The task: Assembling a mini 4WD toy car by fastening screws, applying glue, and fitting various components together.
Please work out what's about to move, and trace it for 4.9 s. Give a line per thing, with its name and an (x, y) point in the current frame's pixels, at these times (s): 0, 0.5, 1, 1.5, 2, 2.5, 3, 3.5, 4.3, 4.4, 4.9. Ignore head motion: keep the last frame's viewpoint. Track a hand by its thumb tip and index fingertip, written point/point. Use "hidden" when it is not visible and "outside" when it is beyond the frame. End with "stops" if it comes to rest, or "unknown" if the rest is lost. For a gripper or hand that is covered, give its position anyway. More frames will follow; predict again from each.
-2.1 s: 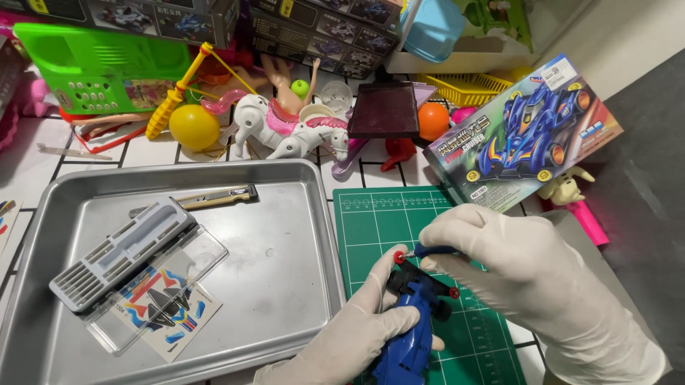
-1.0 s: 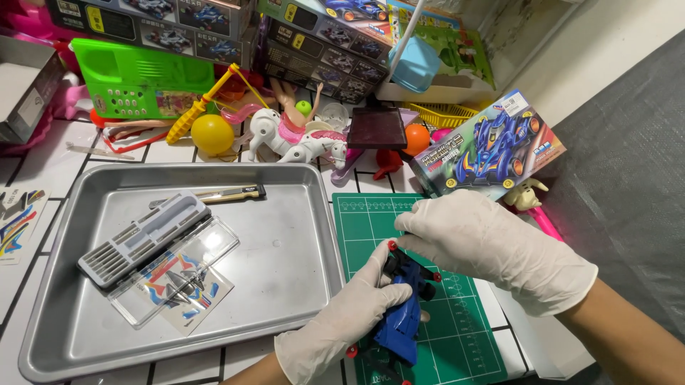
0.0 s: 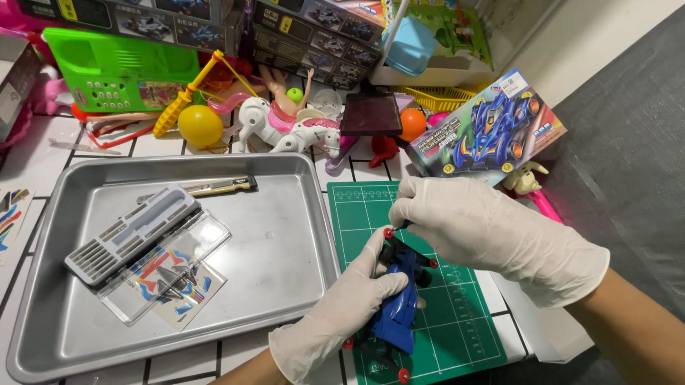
blue mini 4WD toy car: (396, 301) (396, 302) (396, 304) (397, 308) (397, 306) (397, 306) (398, 308) stops
small blue-handled screwdriver: (405, 225) (409, 223) (411, 224) (413, 225) (406, 233) (410, 228) hidden hidden (411, 239) (412, 240) (420, 236)
left hand: (406, 272)/(389, 221) (408, 276)/(392, 224) (407, 278)/(393, 224) (408, 279)/(387, 228) (406, 279)/(393, 227) (406, 281)/(407, 232) (407, 282)/(407, 234) (406, 285)/(401, 228) (410, 289)/(408, 245) (410, 289)/(411, 249) (411, 288)/(411, 243)
right hand: (408, 225)/(403, 226) (397, 231)/(409, 219) (395, 230)/(413, 227) (392, 233)/(399, 208) (408, 232)/(414, 234) (394, 236)/(423, 231) (400, 235)/(428, 240) (421, 241)/(416, 242) (402, 246)/(408, 240) (401, 248)/(416, 245) (403, 243)/(409, 241)

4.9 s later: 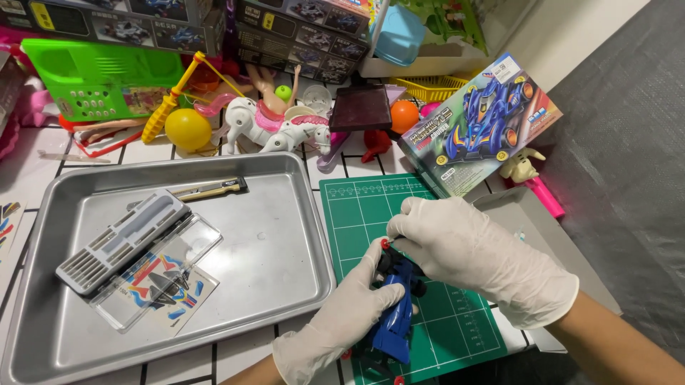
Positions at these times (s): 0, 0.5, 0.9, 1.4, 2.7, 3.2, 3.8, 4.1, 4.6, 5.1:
small blue-handled screwdriver: (412, 233) (420, 229) (416, 228) hidden (457, 259) (457, 261) (463, 255) (453, 260) (468, 258) (460, 259)
right hand: (395, 240)/(401, 238) (406, 234)/(403, 229) (418, 226)/(405, 224) (410, 234)/(396, 231) (477, 267)/(448, 249) (472, 263)/(447, 252) (477, 260)/(449, 247) (454, 260)/(454, 252) (455, 256)/(453, 249) (448, 277)/(450, 247)

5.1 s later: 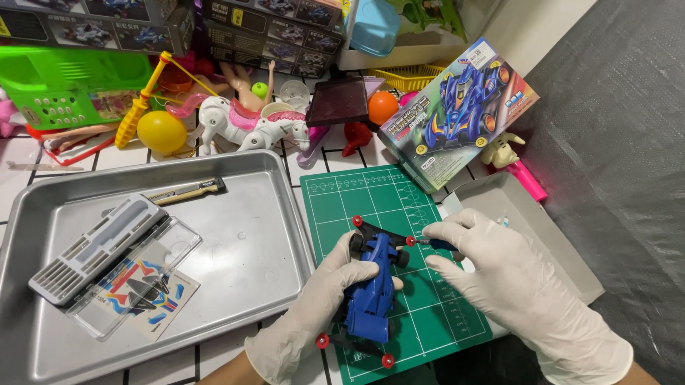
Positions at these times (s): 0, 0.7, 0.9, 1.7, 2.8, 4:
blue mini 4WD toy car: (371, 288) (370, 280) (360, 263) (330, 227) stops
small blue-handled screwdriver: (441, 245) (445, 234) (450, 220) (410, 274) (414, 265) (415, 267)
left hand: (377, 264)/(380, 240) (374, 255)/(377, 228) (360, 245)/(363, 208) (339, 213)/(341, 195) (357, 242)/(349, 199) (353, 237)/(346, 198)
right hand: (430, 264)/(431, 233) (434, 244)/(426, 225) (437, 230)/(433, 209) (412, 283)/(391, 267) (419, 268)/(398, 259) (420, 273)/(406, 251)

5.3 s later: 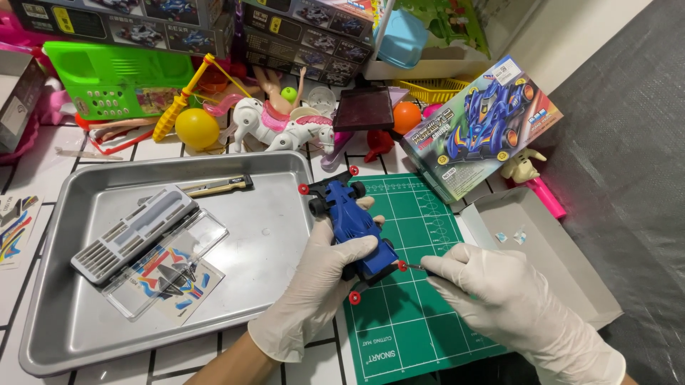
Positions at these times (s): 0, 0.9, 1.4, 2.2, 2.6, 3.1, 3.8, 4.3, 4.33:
blue mini 4WD toy car: (354, 227) (353, 226) (357, 226) (355, 226) (356, 226) (347, 222) (340, 218) (326, 216) (326, 216)
small blue-handled screwdriver: (435, 273) (440, 269) (449, 266) (442, 269) (448, 266) (389, 295) (398, 294) (395, 300) (396, 300)
left hand: (377, 238)/(368, 200) (376, 240)/(366, 198) (381, 241)/(369, 197) (379, 241)/(367, 197) (380, 240)/(365, 195) (371, 233)/(358, 192) (362, 228)/(345, 190) (344, 218)/(330, 191) (344, 218)/(330, 192)
right hand: (435, 279)/(424, 260) (428, 275)/(427, 258) (429, 262)/(427, 270) (425, 275)/(419, 259) (428, 266)/(424, 258) (390, 304)/(377, 283) (375, 303)/(380, 292) (377, 289)/(355, 273) (375, 290)/(358, 275)

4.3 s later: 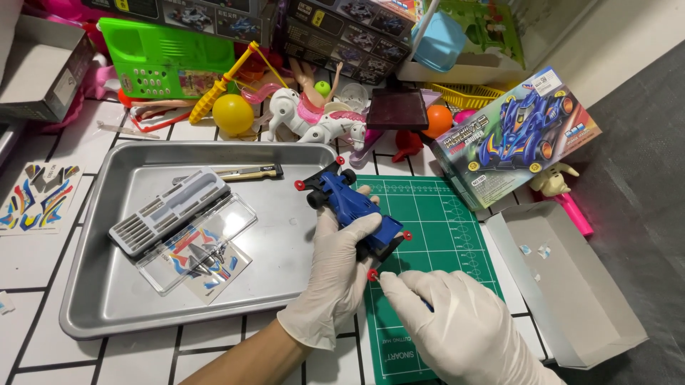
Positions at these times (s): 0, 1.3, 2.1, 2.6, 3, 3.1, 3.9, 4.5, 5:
blue mini 4WD toy car: (358, 213) (337, 184) (266, 147) (302, 167) (317, 178) (318, 178) (319, 182) (331, 181) (312, 165)
small blue-handled screwdriver: (424, 303) (495, 225) (294, 244) (313, 241) stops
small blue-and-white wrapper scrap: (544, 251) (544, 251) (544, 251) hidden hidden hidden (545, 232) (535, 217) (371, 164)
left hand: (377, 216)/(362, 189) (361, 188)/(346, 155) (255, 129)/(272, 112) (304, 143)/(304, 135) (320, 156)/(325, 152) (320, 155)/(328, 153) (323, 160)/(323, 153) (331, 162)/(342, 158) (307, 139)/(305, 152)
right hand: (405, 291)/(390, 274) (476, 226)/(478, 214) (299, 251)/(286, 242) (535, 253)/(532, 230) (540, 260)/(522, 230) (544, 264)/(516, 239) (563, 235)/(552, 224) (562, 228)/(559, 211) (419, 151)/(391, 138)

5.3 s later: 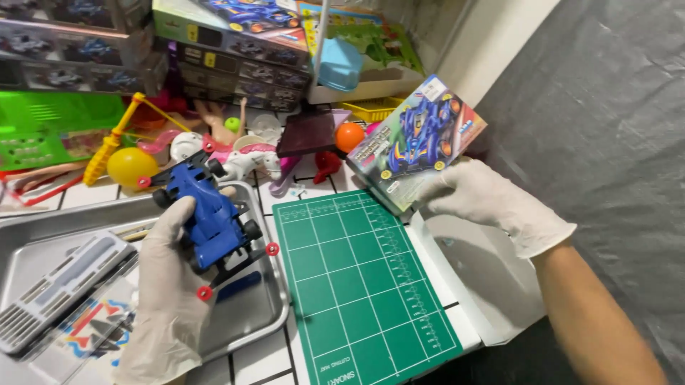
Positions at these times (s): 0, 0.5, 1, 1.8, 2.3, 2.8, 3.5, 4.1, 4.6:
blue mini 4WD toy car: (209, 219) (217, 217) (214, 217) (202, 217) (198, 216) (196, 213) (193, 215) (202, 215) (207, 216)
small blue-and-white wrapper scrap: (448, 237) (448, 235) (457, 237) (305, 189) (310, 182) (303, 187) (302, 193) (319, 190) (319, 190)
left hand: (192, 198)/(203, 192) (205, 197)/(219, 186) (203, 198)/(219, 188) (193, 183)/(205, 191) (192, 183)/(197, 193) (183, 186)/(195, 196) (181, 187)/(193, 188) (190, 199)/(200, 191) (195, 200)/(203, 188)
right hand: (430, 211)/(418, 206) (447, 238)/(445, 246) (462, 229)/(468, 236) (309, 189)/(314, 191) (311, 179)/(309, 173) (311, 192)/(302, 183) (341, 184)/(296, 187) (470, 263)/(466, 254) (450, 269)/(450, 271)

